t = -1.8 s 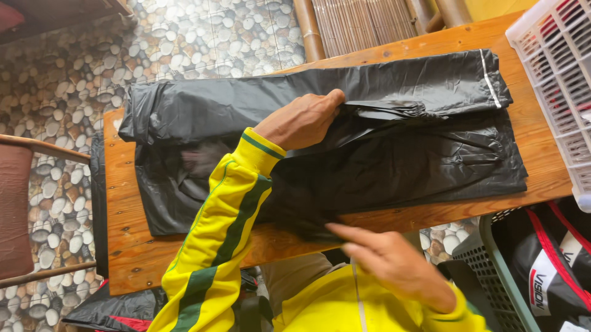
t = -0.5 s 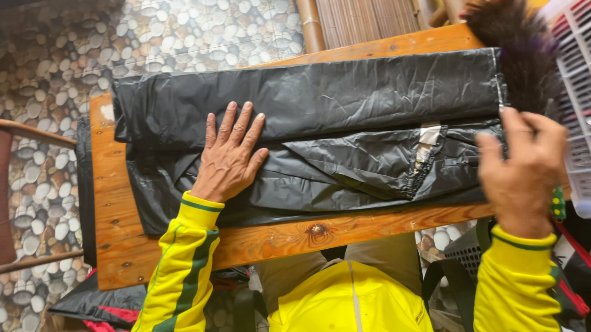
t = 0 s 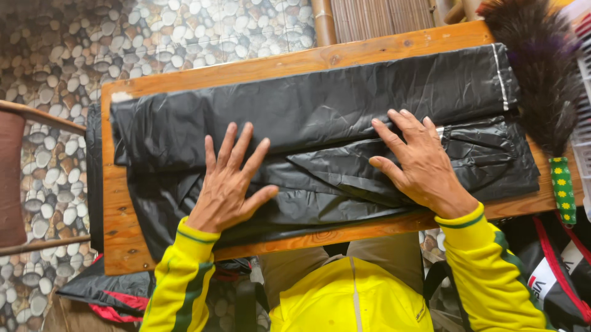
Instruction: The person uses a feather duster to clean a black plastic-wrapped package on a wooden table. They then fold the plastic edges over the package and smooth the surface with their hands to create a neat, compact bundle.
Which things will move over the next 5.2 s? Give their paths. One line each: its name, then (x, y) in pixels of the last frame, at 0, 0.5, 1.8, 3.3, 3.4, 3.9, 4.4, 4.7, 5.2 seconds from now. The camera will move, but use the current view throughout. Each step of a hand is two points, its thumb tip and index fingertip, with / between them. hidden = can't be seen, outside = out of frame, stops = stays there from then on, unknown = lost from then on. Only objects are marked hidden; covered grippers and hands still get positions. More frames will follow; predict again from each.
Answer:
black plastic raincoat: (319, 148) (320, 152) (321, 157) (309, 110) (306, 138) (248, 126) (310, 134) (310, 132) (313, 140)
left hand: (278, 187)/(267, 140) (268, 163)/(251, 91) (259, 219)/(250, 204) (170, 157)/(176, 158) (197, 193)/(209, 200) (178, 185)/(199, 181) (208, 203)/(218, 210) (245, 216)/(231, 196) (286, 84)/(282, 65)
right hand: (372, 159)/(375, 121) (393, 127)/(390, 79) (425, 166)/(421, 153) (519, 91)/(514, 79) (488, 142)/(470, 138) (452, 164)/(437, 154) (458, 189)/(439, 172) (423, 196)/(431, 152) (302, 103)/(314, 70)

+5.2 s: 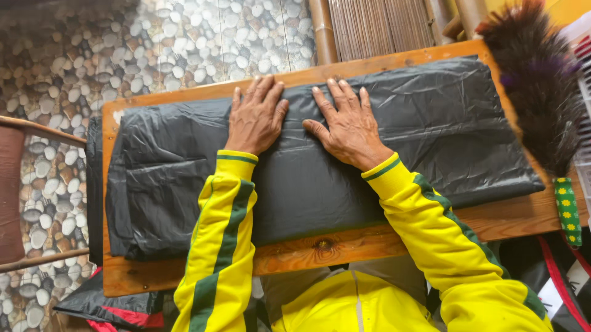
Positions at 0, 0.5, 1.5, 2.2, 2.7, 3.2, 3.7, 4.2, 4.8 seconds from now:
black plastic raincoat: (314, 157) (309, 161) (300, 167) (303, 165) (308, 159) (326, 159) (308, 159) (300, 164) (298, 168)
left hand: (286, 102)/(283, 82) (278, 102)/(274, 80) (345, 107)/(337, 77) (348, 108)/(340, 76) (428, 177)/(410, 125) (420, 179)/(417, 130) (405, 186)/(384, 129) (416, 209)/(387, 132) (416, 208)/(385, 131)
right hand: (303, 122)/(315, 88) (311, 119)/(321, 83) (353, 105)/(360, 73) (412, 76)/(416, 51) (410, 77)/(416, 51) (400, 160)/(422, 104) (379, 203)/(390, 155) (430, 138)/(463, 108) (380, 89)/(401, 58)

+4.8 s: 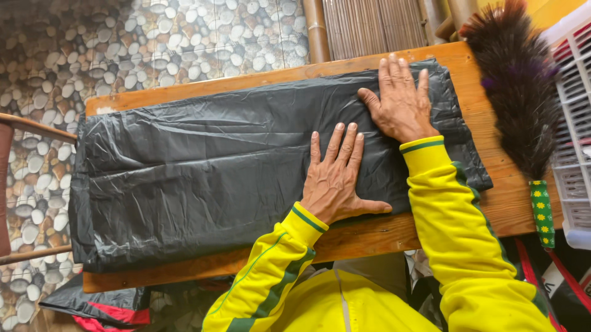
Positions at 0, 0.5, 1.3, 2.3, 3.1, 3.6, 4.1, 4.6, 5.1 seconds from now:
black plastic raincoat: (277, 168) (281, 168) (357, 142) (341, 142) (325, 145) (321, 148) (320, 148) (316, 152) (296, 165)
feather duster with green handle: (522, 120) (522, 120) (536, 121) (409, 144) (460, 144) (384, 165) (470, 138) (365, 159) (353, 165)
left hand: (390, 209)/(360, 133) (390, 206)/(360, 129) (496, 185)/(506, 140) (383, 118)/(379, 83) (393, 113)/(381, 78) (382, 120)/(383, 90) (389, 110)/(379, 78) (380, 94)/(356, 61) (352, 105)/(350, 62)
right hand: (358, 90)/(381, 60) (352, 119)/(363, 86) (538, 185)/(554, 159) (461, 205)/(447, 172) (490, 201)/(487, 177) (429, 228)/(422, 197) (475, 200)/(481, 176) (379, 212)/(373, 184) (357, 86)/(370, 57)

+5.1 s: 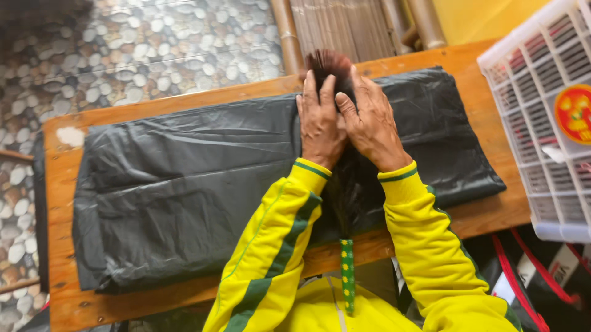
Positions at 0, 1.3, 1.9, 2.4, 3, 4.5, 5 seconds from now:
black plastic raincoat: (286, 180) (286, 180) (298, 169) (297, 174) (300, 170) (285, 174) (273, 173)
feather duster with green handle: (340, 175) (266, 170) (262, 170) (252, 191) (142, 209) (223, 204) (140, 216)
left hand: (336, 116)/(333, 75) (286, 195)/(272, 173) (288, 270)/(277, 234) (254, 255)/(266, 265) (135, 292)/(144, 293) (240, 284)/(235, 283) (161, 294)/(162, 293)
right hand: (341, 98)/(352, 70) (304, 108)/(322, 79) (275, 129)/(282, 105) (257, 111)/(272, 85) (259, 117)/(274, 92) (191, 127)/(202, 99) (195, 129)/(209, 104)

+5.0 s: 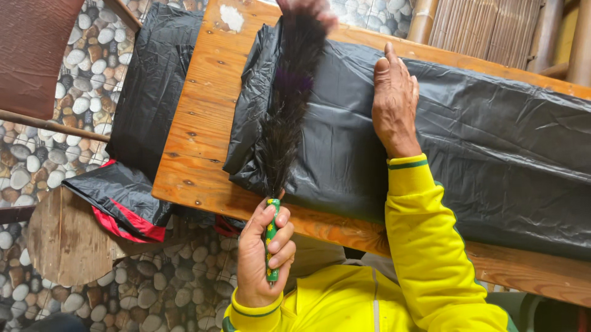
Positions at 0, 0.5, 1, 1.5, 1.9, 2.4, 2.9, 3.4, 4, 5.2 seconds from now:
black plastic raincoat: (429, 148) (438, 149) (428, 151) (426, 155) (427, 150) (428, 149) (444, 150) (444, 150) (444, 150) (421, 145)
feather duster with green handle: (284, 129) (311, 129) (309, 156) (355, 139) (354, 136) (353, 134) (353, 131) (357, 129) (345, 145) (227, 132)
left hand: (275, 211)/(275, 211) (298, 209)/(300, 207) (300, 245)/(295, 238) (313, 199)/(314, 181) (268, 174)/(251, 166) (243, 174)/(232, 165) (318, 259)/(312, 272) (378, 254)/(348, 213) (333, 218)/(348, 230) (259, 238)/(268, 248)
right hand: (383, 67)/(390, 47) (434, 59)/(421, 47) (415, 58)/(409, 47) (349, 113)/(353, 66) (342, 107)/(348, 67) (343, 104)/(350, 66) (342, 98)/(351, 63) (354, 85)/(365, 51) (358, 84)/(365, 59) (374, 74)/(384, 50)

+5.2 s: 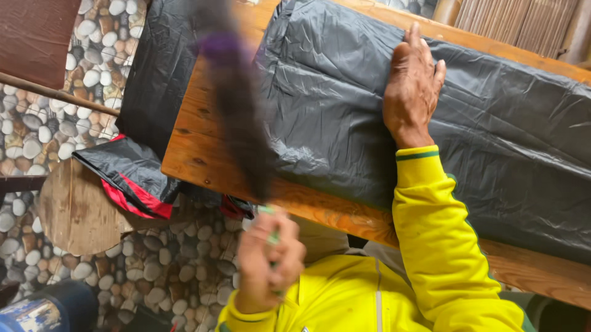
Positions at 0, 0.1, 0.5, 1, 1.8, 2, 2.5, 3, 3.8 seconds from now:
black plastic raincoat: (443, 134) (439, 139) (442, 138) (451, 147) (460, 141) (480, 143) (476, 142) (469, 138) (457, 146)
feather duster with green handle: (240, 111) (357, 127) (265, 127) (391, 132) (360, 104) (380, 101) (378, 116) (445, 131) (546, 156)
left hand: (268, 221)/(277, 232) (324, 233)/(323, 250) (250, 206)/(262, 213) (349, 205)/(357, 220) (334, 188)/(349, 206) (371, 181)/(391, 194) outside (344, 8)/(334, 9) (349, 11)/(347, 9)
right hand: (399, 54)/(410, 29) (414, 54)/(417, 32) (426, 52)/(427, 25) (475, 52)/(445, 14) (466, 51)/(455, 23) (435, 52)/(458, 22) (374, 130)/(387, 83) (442, 136)/(451, 95) (547, 143)/(555, 115)

